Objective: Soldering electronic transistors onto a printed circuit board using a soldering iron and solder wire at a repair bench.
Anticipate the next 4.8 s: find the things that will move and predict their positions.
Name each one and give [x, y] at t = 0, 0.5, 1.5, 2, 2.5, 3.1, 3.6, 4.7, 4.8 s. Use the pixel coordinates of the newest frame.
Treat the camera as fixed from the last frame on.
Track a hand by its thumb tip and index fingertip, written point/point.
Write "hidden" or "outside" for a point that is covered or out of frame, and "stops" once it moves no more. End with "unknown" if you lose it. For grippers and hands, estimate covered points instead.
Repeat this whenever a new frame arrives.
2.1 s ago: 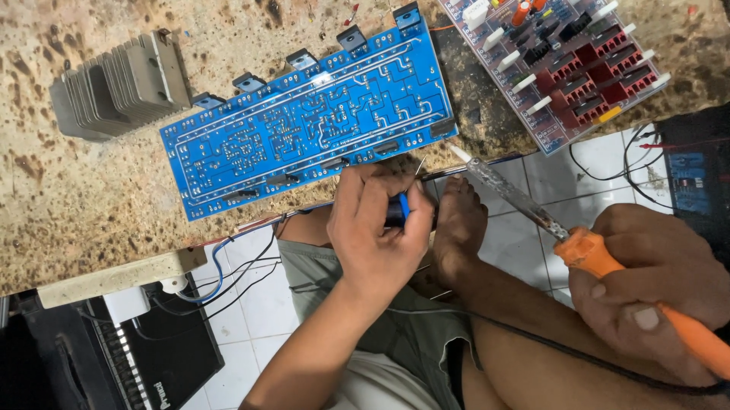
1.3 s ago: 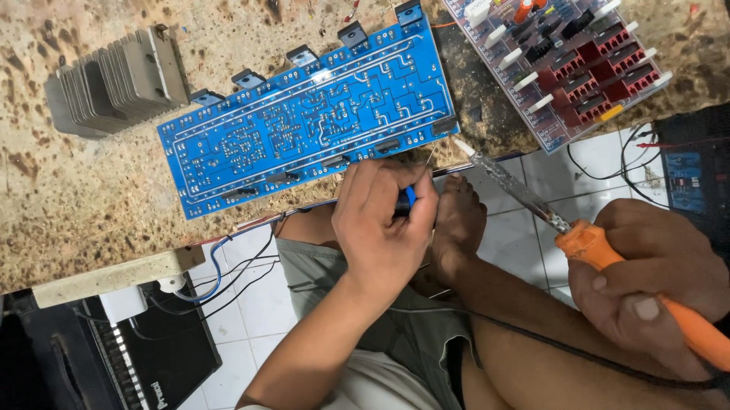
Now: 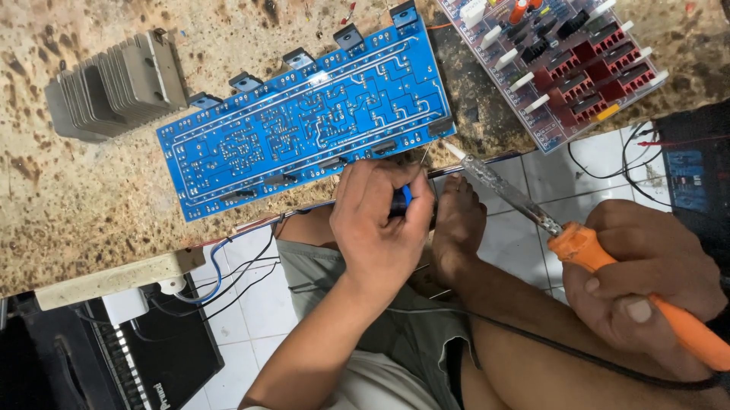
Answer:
orange-handled soldering iron: [578, 245] [572, 242] [578, 250] [585, 193] [555, 197] [486, 184] [505, 120] [506, 23] [508, 15]
blue solder wire spool: [401, 199] [402, 199] [400, 199] [435, 263] [426, 270] [280, 298] [113, 242] [104, 247] [104, 247]
left hand: [418, 171]/[414, 179] [417, 171]/[414, 180] [413, 172]/[410, 180] [479, 248]/[475, 247] [458, 253]/[454, 253] [246, 264]/[266, 257] [92, 213]/[84, 209] [154, 192]/[149, 168] [147, 188]/[125, 157]
right hand: [623, 281]/[592, 292] [618, 278]/[591, 289] [612, 286]/[602, 301] [530, 256]/[570, 247] [507, 253]/[535, 236] [457, 242]/[483, 232] [440, 188]/[481, 169] [424, 120]/[474, 85] [425, 115]/[476, 79]

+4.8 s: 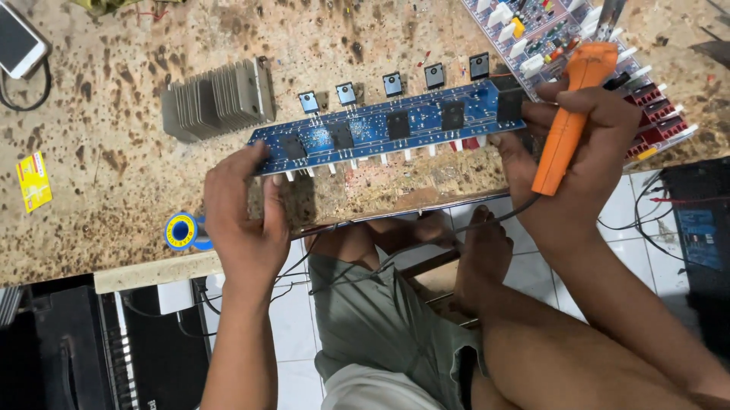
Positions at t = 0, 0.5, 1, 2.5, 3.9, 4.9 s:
blue circuit board: [387, 126] [383, 127] [385, 128] [390, 123] [383, 122] [362, 139]
orange-handled soldering iron: [592, 65] [597, 60] [599, 61] [598, 60] [576, 65] [562, 99]
left hand: [268, 175]/[259, 148] [417, 111]/[423, 78] [470, 97]/[473, 108] [371, 27]/[395, 27] [296, 103]/[324, 98] [329, 182]/[331, 152]
right hand: [506, 137]/[564, 108] [509, 135]/[569, 106] [510, 134]/[575, 100] [512, 136]/[577, 100] [504, 139]/[552, 110] [488, 158]/[536, 137]

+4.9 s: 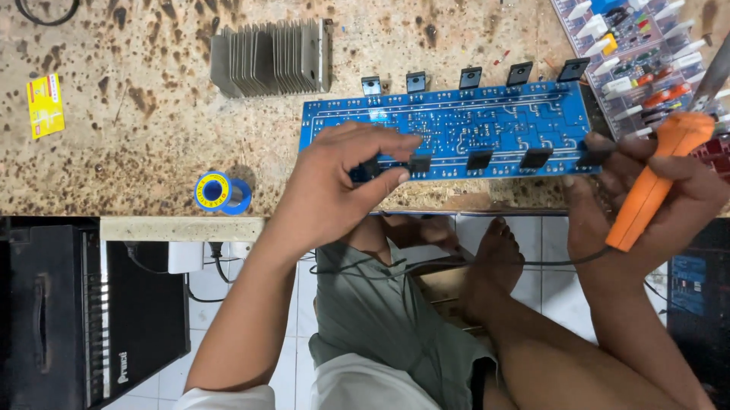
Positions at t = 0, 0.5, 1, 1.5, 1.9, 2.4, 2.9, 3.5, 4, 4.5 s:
orange-handled soldering iron: [684, 133] [673, 248] [538, 286] [525, 276] [523, 276] [521, 276] [522, 275] [522, 275] [560, 283] [570, 278]
left hand: [406, 173]/[418, 141] [413, 183]/[420, 166] [409, 181]/[416, 173] stops
right hand: [570, 178]/[646, 168] [645, 284]/[611, 234] [577, 333]/[551, 322] [558, 318]/[534, 308] [557, 316]/[533, 308] [555, 314]/[535, 307] [554, 313]/[535, 310] [556, 316]/[535, 309] [588, 332]/[575, 328] [604, 336]/[574, 314]

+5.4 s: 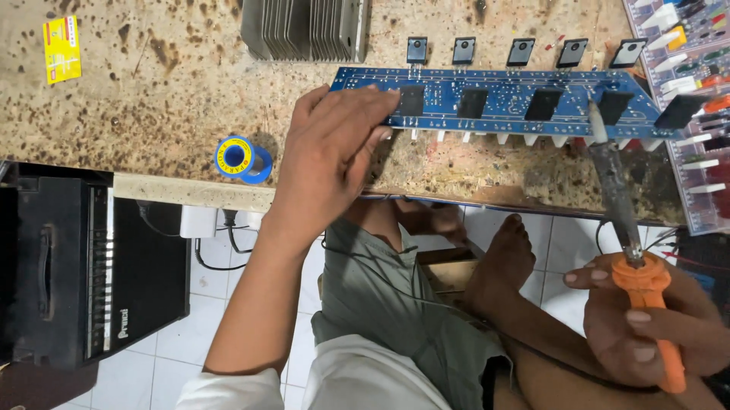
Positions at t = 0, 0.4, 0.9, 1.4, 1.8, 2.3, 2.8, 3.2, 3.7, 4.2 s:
blue circuit board: [485, 102] [486, 97] [488, 93] [491, 94] [494, 92] [495, 93] [497, 94] [503, 92] [506, 89] [508, 95]
orange-handled soldering iron: [640, 274] [636, 268] [613, 264] [632, 264] [672, 265] [679, 264] [690, 263] [698, 263] [700, 264] [709, 262]
left hand: [377, 130]/[397, 103] [383, 117]/[399, 89] [374, 115]/[406, 75] [378, 115]/[403, 71] [389, 109]/[409, 60] [393, 111]/[400, 47] [393, 112]/[412, 58] [397, 111]/[417, 54] [400, 105]/[419, 47] [399, 117]/[419, 62]
right hand: [639, 325]/[617, 295] [630, 314]/[615, 284] [610, 303]/[566, 267] [622, 315]/[626, 299] [654, 339]/[665, 303] [658, 336]/[672, 303] [671, 336]/[678, 302] [680, 333]/[686, 303] [681, 332]/[692, 303] [689, 332]/[696, 302]

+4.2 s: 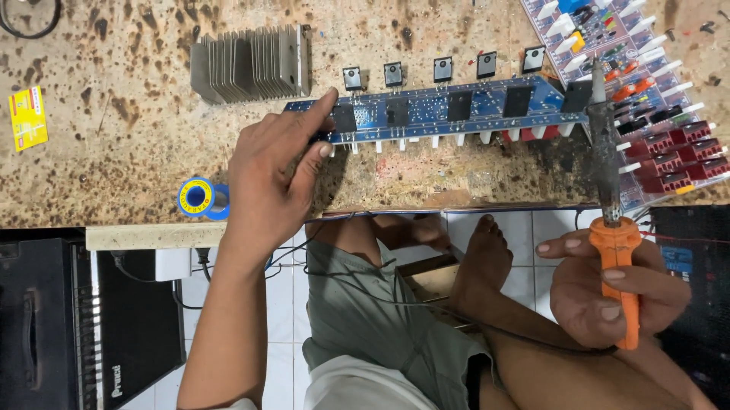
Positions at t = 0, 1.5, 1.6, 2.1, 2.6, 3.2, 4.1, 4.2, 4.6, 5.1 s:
blue circuit board: [416, 113] [429, 136] [429, 136] [441, 143] [431, 169] [452, 164] [422, 133] [426, 130] [437, 128] [414, 126]
orange-handled soldering iron: [615, 236] [671, 182] [682, 142] [709, 128] outside outside outside outside [653, 178] [568, 58]
left hand: [324, 144]/[332, 95] [368, 255]/[375, 235] [414, 246]/[424, 222] [455, 198]/[467, 198] [465, 212]/[453, 247] [402, 220]/[408, 226] [366, 120]/[363, 110] [360, 110]/[367, 114] [287, 86]/[301, 65] [328, 230]/[306, 202]
right hand: [609, 302]/[612, 273] [594, 226]/[644, 213] [582, 196]/[644, 175] [591, 185]/[668, 164] [619, 249]/[705, 248] [670, 277]/outside [662, 271]/outside [647, 264]/[715, 261] [563, 220]/[620, 217] [526, 116]/[545, 88]

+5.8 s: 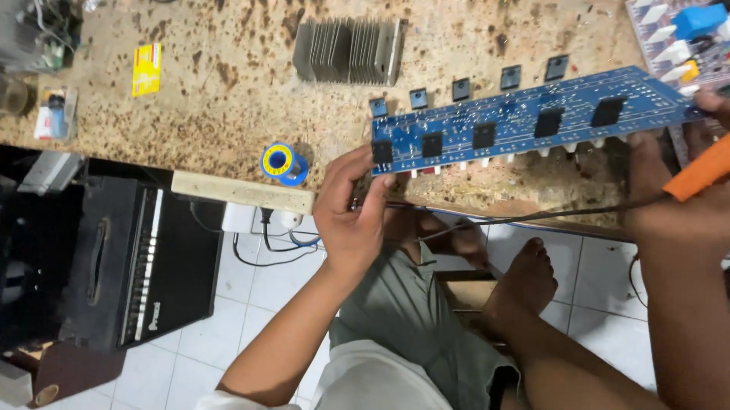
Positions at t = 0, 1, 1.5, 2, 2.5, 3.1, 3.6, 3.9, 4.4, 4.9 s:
blue circuit board: [525, 120] [527, 115] [526, 114] [521, 127] [499, 144] stops
orange-handled soldering iron: [719, 159] [704, 172] [703, 168] [699, 200] [636, 235] [520, 299] [506, 292] [499, 289] [493, 287] [492, 286]
left hand: [383, 175]/[374, 159] [372, 131]/[375, 126] [361, 162]/[357, 121] [370, 191]/[359, 149] [373, 213]/[371, 178] [379, 206]/[385, 187] [370, 201]/[377, 185] [382, 205]/[383, 186] stops
right hand: [643, 134]/[693, 100] [660, 116]/[650, 124] [663, 120]/[652, 121] [636, 150]/[625, 129] unknown

